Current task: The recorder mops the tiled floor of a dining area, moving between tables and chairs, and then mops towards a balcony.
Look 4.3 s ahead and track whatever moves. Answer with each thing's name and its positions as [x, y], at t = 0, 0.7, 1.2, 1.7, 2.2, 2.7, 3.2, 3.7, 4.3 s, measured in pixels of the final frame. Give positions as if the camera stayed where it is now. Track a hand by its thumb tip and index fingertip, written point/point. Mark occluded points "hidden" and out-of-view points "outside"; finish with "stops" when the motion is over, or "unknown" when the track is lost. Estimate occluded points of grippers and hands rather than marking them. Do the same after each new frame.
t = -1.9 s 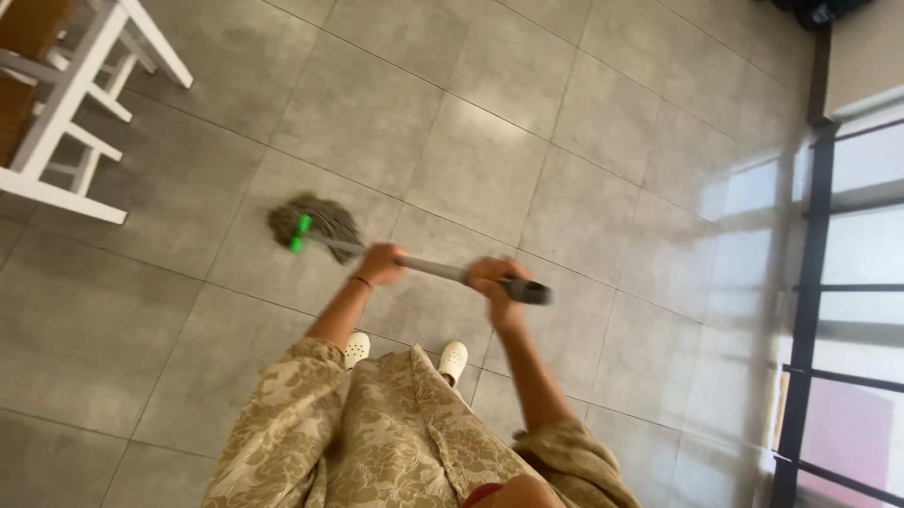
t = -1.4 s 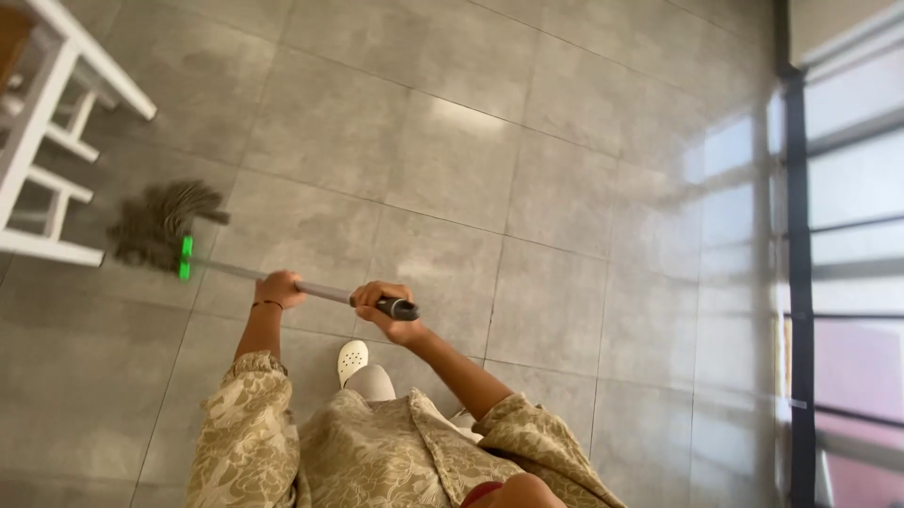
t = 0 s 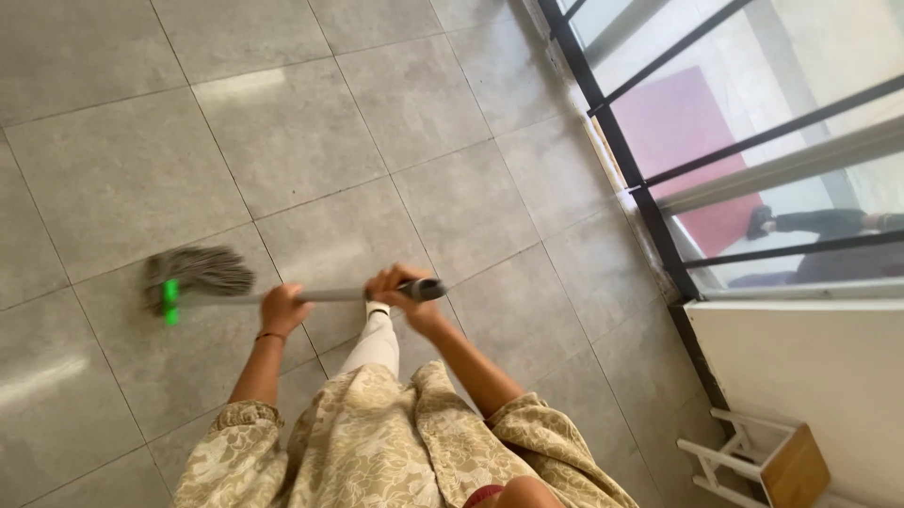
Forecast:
grey string mop with green clip: [290, 296] [410, 133] [576, 90] [516, 86] outside outside outside outside outside
translucent black-edged door curtain panel: [742, 82] [742, 82] [742, 82] [742, 82] [742, 82] [742, 82] [742, 82] outside outside
left hand: [314, 299]/[302, 297] [417, 152]/[413, 159] [557, 120]/[555, 123] [490, 116]/[486, 120] [601, 37]/[597, 44] [680, 23]/[674, 25] [737, 24]/[734, 27] [823, 5]/[818, 7] outside
right hand: [376, 297]/[391, 296] [500, 81]/[518, 78] [640, 59]/[652, 58] [607, 56]/[615, 56] outside outside outside outside outside

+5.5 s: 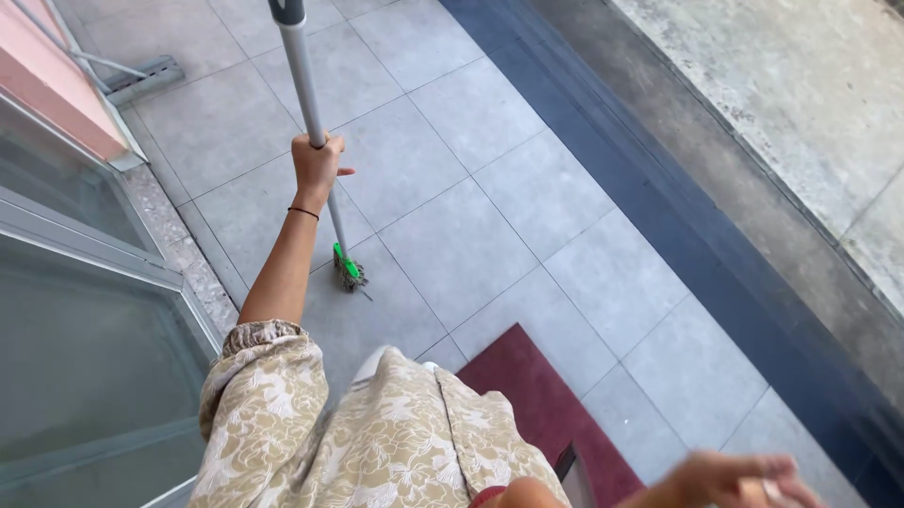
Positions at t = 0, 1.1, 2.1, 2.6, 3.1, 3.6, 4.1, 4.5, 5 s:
grey string mop with green clip: [316, 141] outside outside outside outside outside outside outside outside
left hand: [339, 144]/[329, 158] outside outside outside outside outside outside outside outside
right hand: [764, 420]/[797, 446] outside outside outside outside outside outside outside outside

